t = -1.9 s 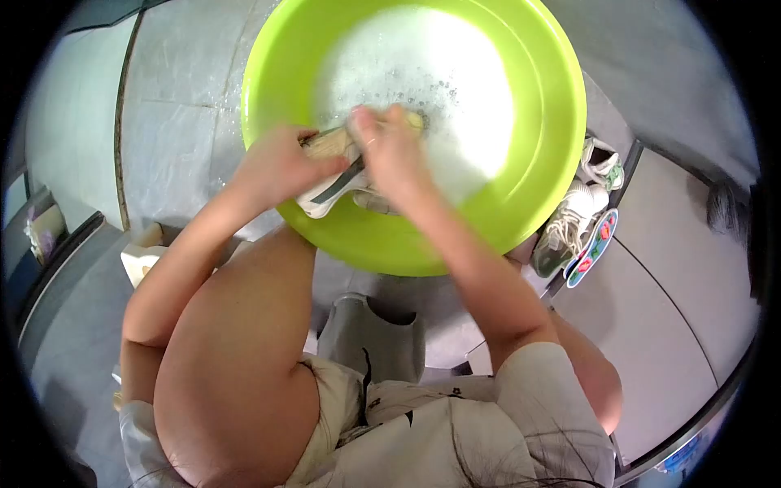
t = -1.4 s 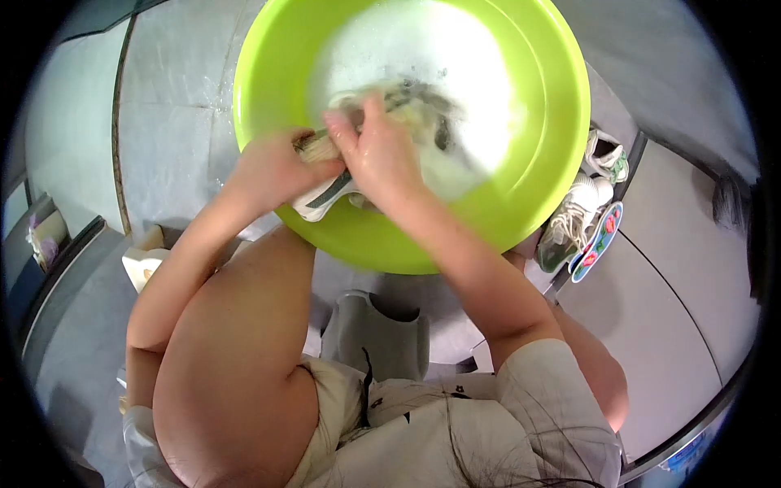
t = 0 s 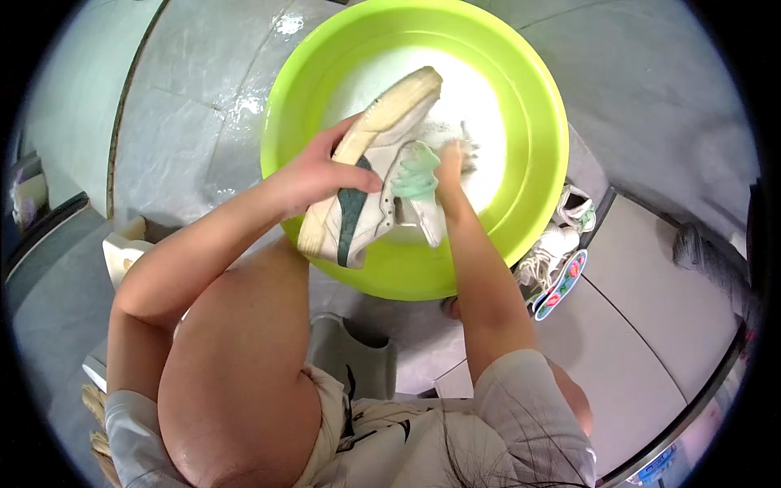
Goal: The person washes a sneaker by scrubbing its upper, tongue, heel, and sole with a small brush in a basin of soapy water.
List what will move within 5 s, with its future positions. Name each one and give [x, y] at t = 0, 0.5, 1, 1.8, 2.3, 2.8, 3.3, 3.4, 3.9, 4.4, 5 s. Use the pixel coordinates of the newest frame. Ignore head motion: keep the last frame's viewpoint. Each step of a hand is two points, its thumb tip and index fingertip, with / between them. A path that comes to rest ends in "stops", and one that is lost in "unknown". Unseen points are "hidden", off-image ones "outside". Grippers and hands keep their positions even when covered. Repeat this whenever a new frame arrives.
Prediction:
white sneaker with green stripe and mint laces: [376, 165] [358, 206] [363, 218] [373, 214] [378, 191] [397, 190] [386, 172] [387, 170] [385, 180] [389, 207] [394, 203]
small white scrub brush: hidden [378, 120] [388, 122] [442, 105] [452, 104] [503, 99] [428, 115] [441, 113] [452, 132] [406, 165] [425, 170]
left hand: [381, 184]/[382, 133] [380, 190]/[383, 174] [380, 204]/[382, 193] [387, 212]/[391, 200] [374, 198]/[354, 124] [385, 215]/[403, 127] [381, 202]/[404, 125] [377, 197]/[404, 133] [393, 198]/[406, 155] [411, 200]/[418, 180] [409, 199]/[411, 178]
right hand: [438, 130]/[448, 130] [391, 110]/[411, 73] [378, 140]/[396, 91] [405, 121]/[421, 94] [431, 105]/[440, 82] [505, 79]/[487, 88] [445, 99]/[422, 98] [448, 96]/[441, 104] [438, 146]/[441, 112] [384, 188]/[401, 134] [401, 196]/[426, 150]

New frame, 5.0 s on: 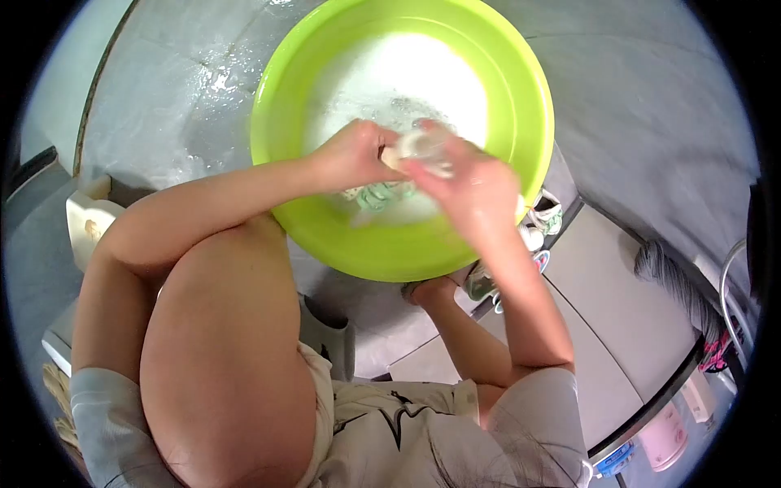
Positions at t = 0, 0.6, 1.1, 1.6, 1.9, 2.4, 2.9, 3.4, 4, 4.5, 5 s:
white sneaker with green stripe and mint laces: [384, 181] [386, 178] [371, 176] [353, 144] [348, 167] [345, 185] [347, 188] [356, 172] [374, 139] [367, 135] [341, 134]
small white scrub brush: [427, 151] [436, 164] [403, 148] [448, 138] [369, 127] [361, 140] [352, 147] [357, 126] [417, 110] [455, 100] [401, 114]
left hand: [402, 178]/[405, 158] [409, 178]/[416, 158] [392, 165]/[408, 135] [346, 153]/[365, 105] [363, 161]/[373, 123] [361, 171]/[363, 138] [371, 165]/[384, 123] [373, 149]/[379, 120] [370, 137]/[377, 113] [360, 134]/[372, 102] [327, 146]/[335, 98]
right hand: [401, 173]/[429, 133] [408, 176]/[438, 130] [381, 165]/[410, 115] [421, 129]/[428, 129] [364, 132]/[367, 90] [334, 164]/[339, 114] [349, 162]/[356, 110] [339, 143]/[349, 93] [382, 121]/[398, 82] [438, 92]/[450, 80] [407, 105]/[404, 102]

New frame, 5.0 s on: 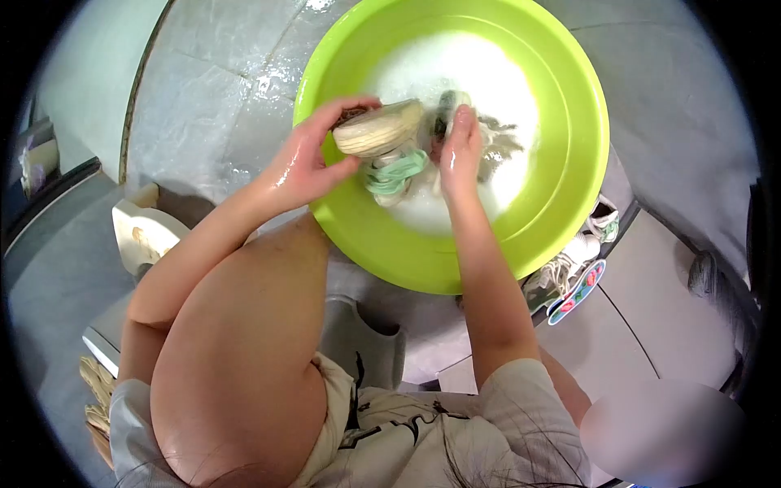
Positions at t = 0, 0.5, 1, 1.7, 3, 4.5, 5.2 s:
white sneaker with green stripe and mint laces: [384, 146] [384, 169] [393, 171] [364, 154] [374, 166] [364, 164] [391, 163]
small white scrub brush: [450, 120] [424, 118] [451, 122] [418, 115] [418, 122] [397, 132] [466, 117]
left hand: [370, 160]/[376, 109] [388, 185]/[392, 146] [385, 192]/[400, 137] [365, 178]/[368, 120] [341, 189]/[363, 134] [341, 188]/[361, 144] [337, 180]/[355, 140]
right hand: [455, 110]/[452, 106] [389, 136]/[405, 98] [436, 121]/[452, 108] [385, 133]/[401, 118] [406, 118]/[419, 126] [399, 132]/[404, 146] [464, 113]/[473, 121]

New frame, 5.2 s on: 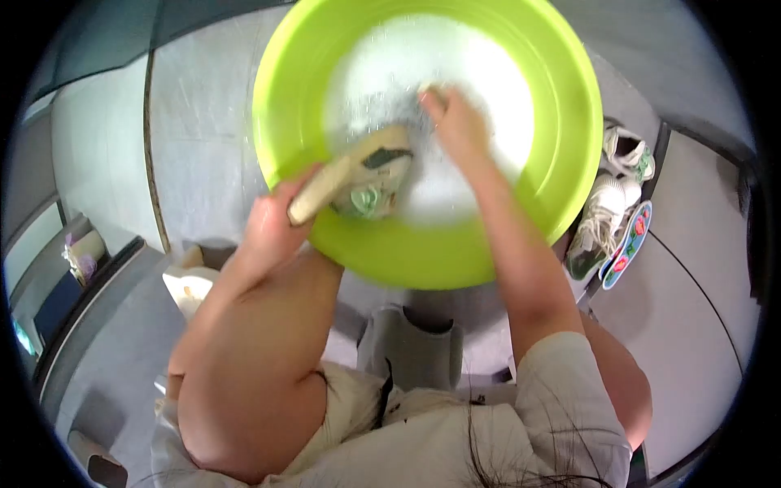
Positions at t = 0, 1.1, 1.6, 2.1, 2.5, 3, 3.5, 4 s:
white sneaker with green stripe and mint laces: [358, 174] [364, 153] [346, 175] [360, 173] [396, 175] [335, 164] [316, 174] [329, 174]
small white scrub brush: [431, 98] [326, 155] [374, 124] [458, 107] [516, 64] [490, 91] [328, 90] [371, 89]
left hand: [313, 207]/[315, 168] [322, 202]/[313, 159] [326, 201]/[315, 156] [282, 203]/[282, 155] [310, 218]/[343, 156] [288, 231]/[314, 147] [297, 207]/[292, 151] [307, 215]/[297, 157]
right hand: [422, 96]/[444, 98] [321, 171]/[336, 141] [369, 127]/[379, 120] [452, 100]/[439, 109] [467, 79]/[468, 65] [473, 94]/[497, 86] [297, 138]/[324, 90] [345, 99]/[369, 64]

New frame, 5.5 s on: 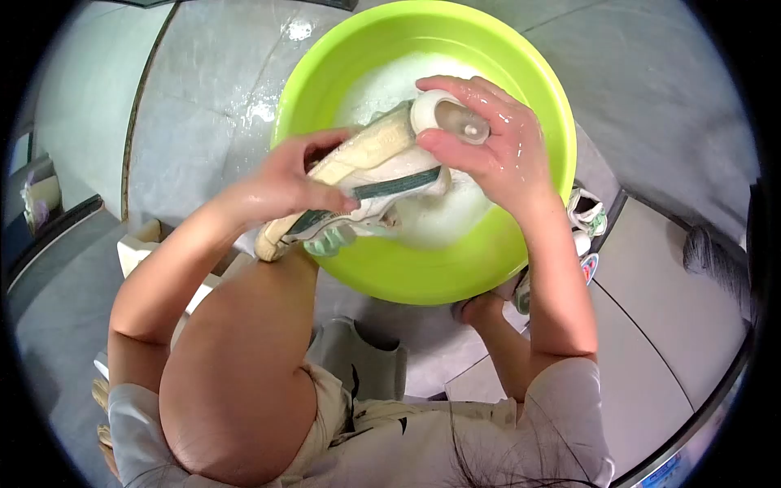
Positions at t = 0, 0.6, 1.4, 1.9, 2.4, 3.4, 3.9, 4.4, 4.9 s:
white sneaker with green stripe and mint laces: [360, 181] [352, 200] [425, 182] [363, 191] [372, 220] [378, 234] [363, 202] [363, 199] [340, 225]
small white scrub brush: [448, 118] [431, 160] [489, 147] [469, 138] [368, 180] [367, 196] [471, 135] [399, 166] [362, 180]
left hand: [359, 209]/[369, 147] [345, 229]/[365, 145] [410, 230]/[427, 125] [349, 213]/[360, 143] [358, 236]/[371, 173] [367, 239]/[375, 186] [356, 229]/[360, 161] [353, 222]/[361, 158] [337, 227]/[333, 178]
right hand: [416, 138]/[427, 95] [404, 184]/[417, 110] [439, 181]/[473, 120] [460, 140]/[477, 130] [368, 195]/[369, 151] [369, 213]/[376, 169] [464, 131]/[474, 132] [378, 185]/[383, 139] [340, 205]/[351, 148]

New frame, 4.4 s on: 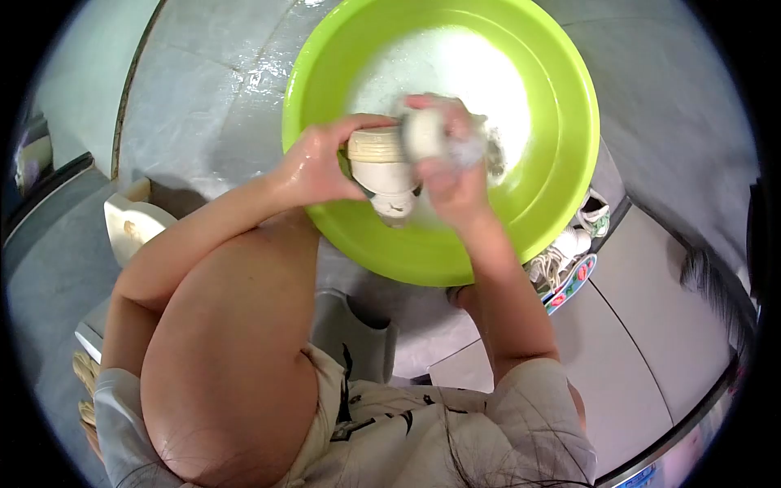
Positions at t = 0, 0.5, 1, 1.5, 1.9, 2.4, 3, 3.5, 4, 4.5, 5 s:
white sneaker with green stripe and mint laces: [384, 168] [354, 194] [347, 184] [369, 165] [411, 151] [398, 134] [389, 142] [344, 126] [334, 136] [336, 151] [336, 167]
small white scrub brush: [437, 137] [393, 146] [402, 149] [436, 124] [452, 148] [415, 157] [425, 155] [366, 154] [342, 175] [362, 171] [389, 164]
left hand: [370, 193]/[386, 123] [350, 195]/[351, 142] [336, 189]/[341, 143] [355, 177]/[356, 117] [414, 175]/[419, 118] [397, 176]/[399, 118] [382, 165]/[389, 105] [345, 180]/[350, 100] [341, 180]/[338, 115] [334, 183]/[333, 117] [324, 174]/[305, 122]
right hand: [413, 154]/[420, 105] [367, 171]/[383, 110] [385, 161]/[397, 132] [428, 130]/[425, 110] [416, 163]/[441, 115] [392, 165]/[400, 108] [398, 161]/[408, 104] [325, 172]/[377, 132] [306, 199]/[355, 158] [325, 193]/[367, 163] [361, 172]/[392, 161]

